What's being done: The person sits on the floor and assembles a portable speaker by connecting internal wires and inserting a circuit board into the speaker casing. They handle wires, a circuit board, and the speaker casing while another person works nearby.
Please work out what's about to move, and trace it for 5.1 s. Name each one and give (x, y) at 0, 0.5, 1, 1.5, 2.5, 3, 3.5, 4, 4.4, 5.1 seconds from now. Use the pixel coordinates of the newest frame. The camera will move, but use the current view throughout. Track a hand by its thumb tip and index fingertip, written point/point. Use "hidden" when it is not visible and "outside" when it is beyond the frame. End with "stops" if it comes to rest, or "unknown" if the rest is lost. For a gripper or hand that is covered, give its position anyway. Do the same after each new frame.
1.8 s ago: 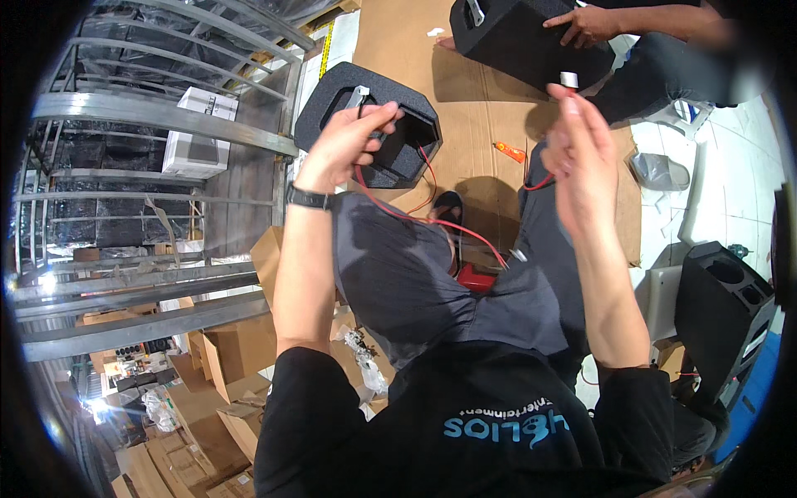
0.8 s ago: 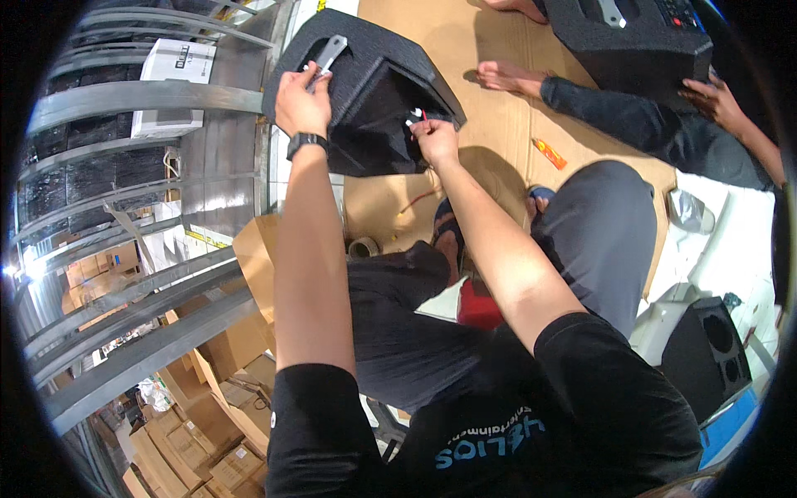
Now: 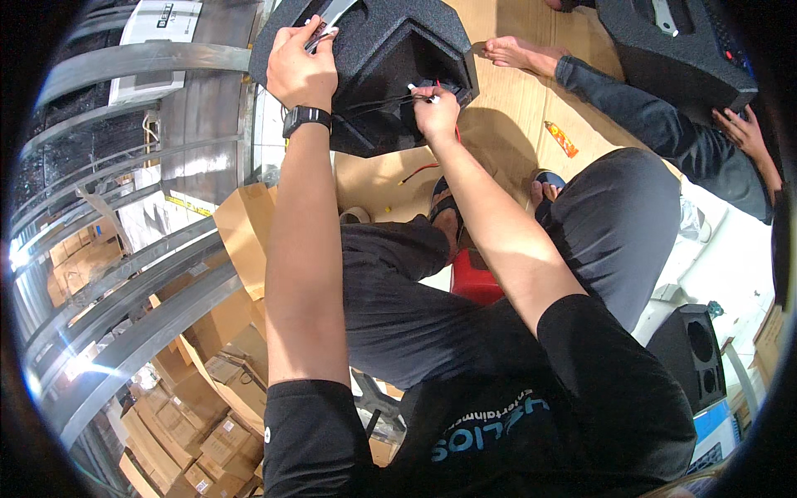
black speaker cabinet with silver handle and open panel slot: (366, 67) (378, 76) (380, 79) (369, 70) (391, 71) stops
red and black wires with white connectors: (435, 96) (438, 92) (435, 93) (437, 91) (559, 96) (608, 185) (535, 207) (610, 172) (547, 179) (531, 185)
thin black cable with white connector: (324, 37) (316, 31) (316, 32) (325, 30) (481, 200) (464, 222) (453, 223) (467, 220) (417, 176) (449, 125)
left hand: (334, 29)/(318, 20) (333, 28)/(312, 17) (329, 29)/(310, 18) (336, 27)/(315, 21) (511, 175)/(514, 167) (460, 216)/(480, 193) (453, 231)/(470, 210) (490, 213)/(482, 138) (464, 170)/(438, 65) (472, 163)/(480, 87)
right hand: (414, 93)/(416, 95) (423, 100)/(419, 92) (414, 99)/(417, 93) (429, 104)/(429, 102) unknown

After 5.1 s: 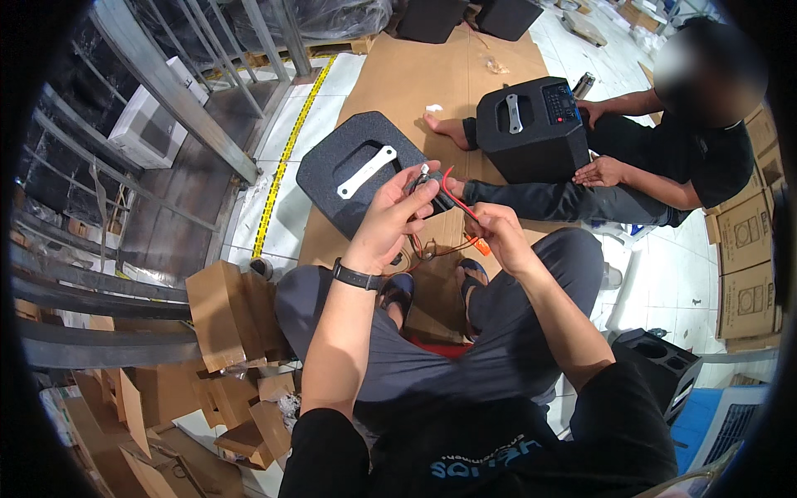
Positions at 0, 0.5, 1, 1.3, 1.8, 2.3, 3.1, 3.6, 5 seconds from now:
red and black wires with white connectors: (458, 203) (463, 215) (446, 195) (431, 196) (371, 233) (361, 242) (355, 241) (359, 253) (375, 249)
thin black cable with white connector: (421, 177) (426, 176) (406, 176) (388, 180) (355, 166) (350, 167) (331, 154) (322, 192) (327, 203)
left hand: (433, 186)/(433, 164) (447, 194)/(448, 168) (443, 194)/(428, 168) (429, 192)/(410, 167) (384, 177)/(366, 173) (375, 183)/(357, 155) (335, 156)/(338, 166) (326, 197)/(330, 194) (343, 197)/(351, 202)
right hand: (480, 219)/(483, 236) (492, 228)/(495, 243) (456, 197)/(445, 218) (435, 195)/(428, 207) (407, 225)/(405, 226) (393, 235)/(391, 232) (385, 230)/(381, 226) (385, 228)/(381, 225) (394, 229)/(394, 224)

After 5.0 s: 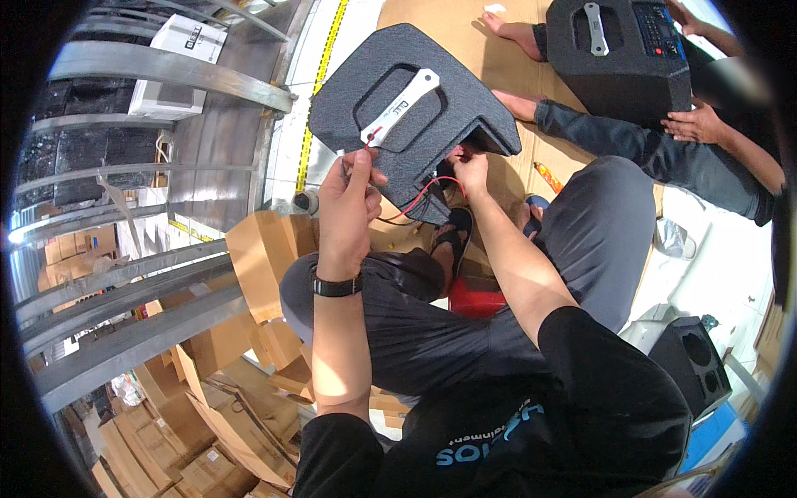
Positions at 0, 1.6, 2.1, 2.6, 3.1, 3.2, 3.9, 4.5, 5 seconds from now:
red and black wires with white connectors: (421, 194) (422, 197) (423, 196) (430, 189) (427, 192) (427, 193) (438, 190) (452, 193) (609, 97)
thin black cable with white connector: (344, 163) (342, 160) (349, 160) (356, 153) (353, 157) (353, 156) (362, 146) (434, 153) (399, 179)
left hand: (363, 154)/(377, 156) (363, 158)/(368, 139) (368, 154)/(374, 134) (372, 156)/(379, 139) (370, 151)/(378, 137) (370, 151)/(378, 137) (376, 149)/(388, 137) (441, 160)/(462, 161) (415, 184)/(443, 187)
right hand: (449, 157)/(450, 151) (448, 165)/(450, 164) (447, 157)/(447, 153) (453, 166)/(455, 163) (452, 174)/(454, 174) (452, 174)/(455, 174) (467, 150)/(467, 156) (465, 174)/(463, 158) (674, 102)/(646, 116)

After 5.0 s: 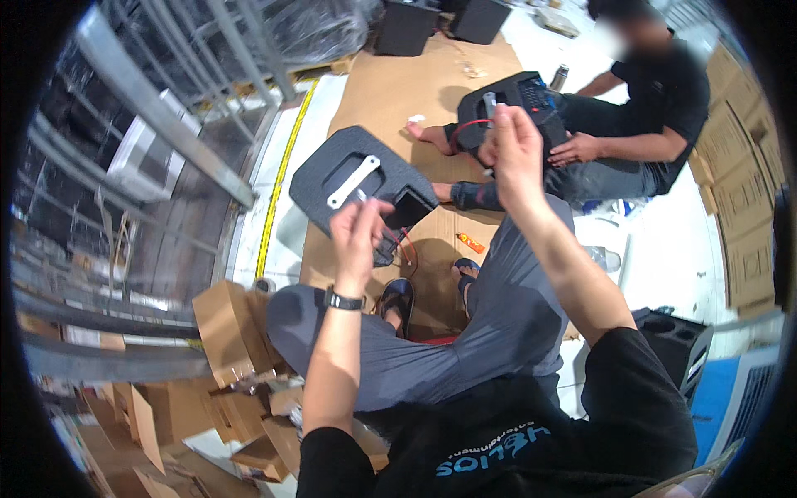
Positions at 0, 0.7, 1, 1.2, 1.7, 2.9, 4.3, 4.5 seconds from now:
red and black wires with white connectors: (467, 124) (403, 218) (416, 185) (439, 163) (426, 220) (382, 236) (385, 238) (380, 233)
thin black cable with white connector: (362, 202) (398, 207) (431, 234) (415, 227) (389, 218) (326, 237) (327, 241) (317, 248)
left hand: (373, 201)/(390, 209) (403, 210)/(413, 200) (434, 237)/(439, 231) (429, 234)/(425, 224) (411, 220)/(403, 203) (337, 235)/(329, 230) (334, 237)/(330, 233) (328, 242)/(321, 238)
right hand: (498, 112)/(489, 127) (456, 236)/(450, 235) (418, 190)/(403, 191) (442, 175)/(424, 175) (435, 226)/(421, 230) (383, 237)/(382, 239) (384, 240)/(381, 235) (374, 235)/(374, 234)

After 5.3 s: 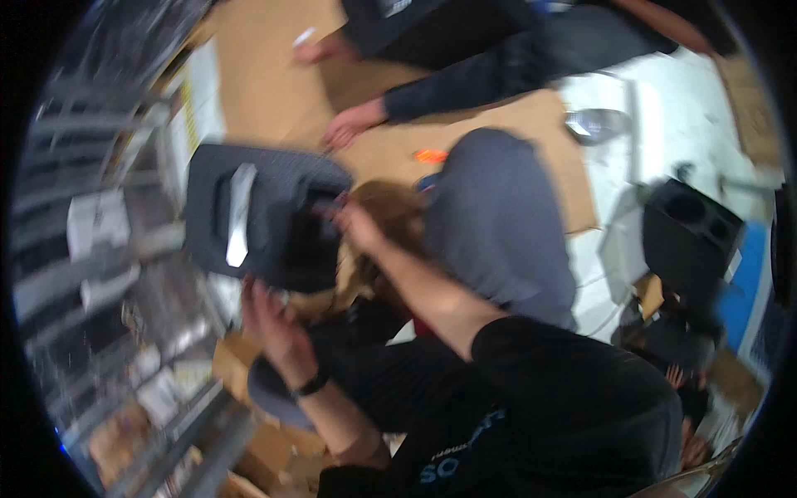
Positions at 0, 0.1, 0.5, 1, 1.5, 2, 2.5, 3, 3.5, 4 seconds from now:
right hand: (334, 211)/(325, 217) (329, 215)/(325, 213) (364, 228)/(364, 206) (366, 221)/(366, 208) (379, 221)/(359, 209) (362, 208)/(355, 204) (341, 202)/(336, 199) (350, 207)/(347, 204) (330, 219)/(325, 209) (347, 225)/(344, 225)

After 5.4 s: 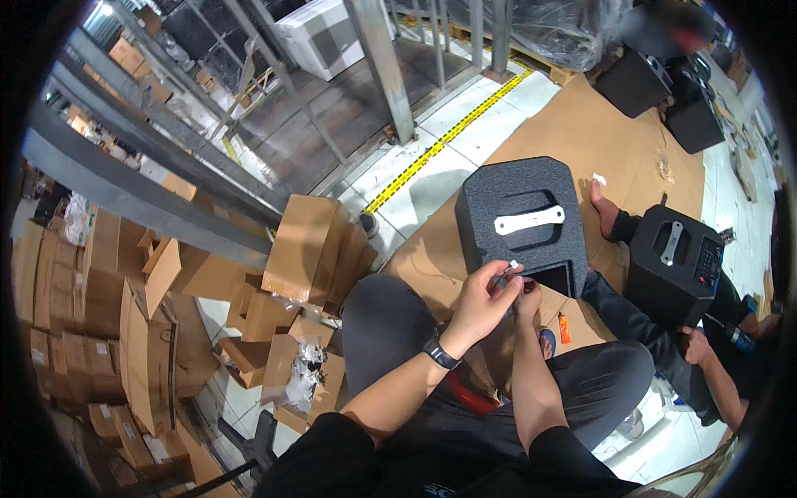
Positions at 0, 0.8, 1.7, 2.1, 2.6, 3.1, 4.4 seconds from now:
red and black wires with white connectors: (529, 285) (515, 275) (513, 273) (509, 269) (506, 266) (503, 266) (514, 271)
thin black cable with white connector: (507, 273) (481, 265) (479, 263) (481, 265) (481, 261) (475, 261) (483, 266)
left hand: (518, 282)/(516, 270) (492, 273)/(490, 260) (492, 271)/(492, 261) (494, 270)/(493, 259) (491, 267)/(487, 256) (487, 268)/(483, 254) (494, 275)/(491, 261)
right hand: (517, 281)/(518, 281) (517, 294)/(519, 289) (515, 284)/(519, 275) (512, 275)/(513, 270) (504, 269)/(507, 267) (499, 262)/(500, 260) (514, 289)/(518, 276)

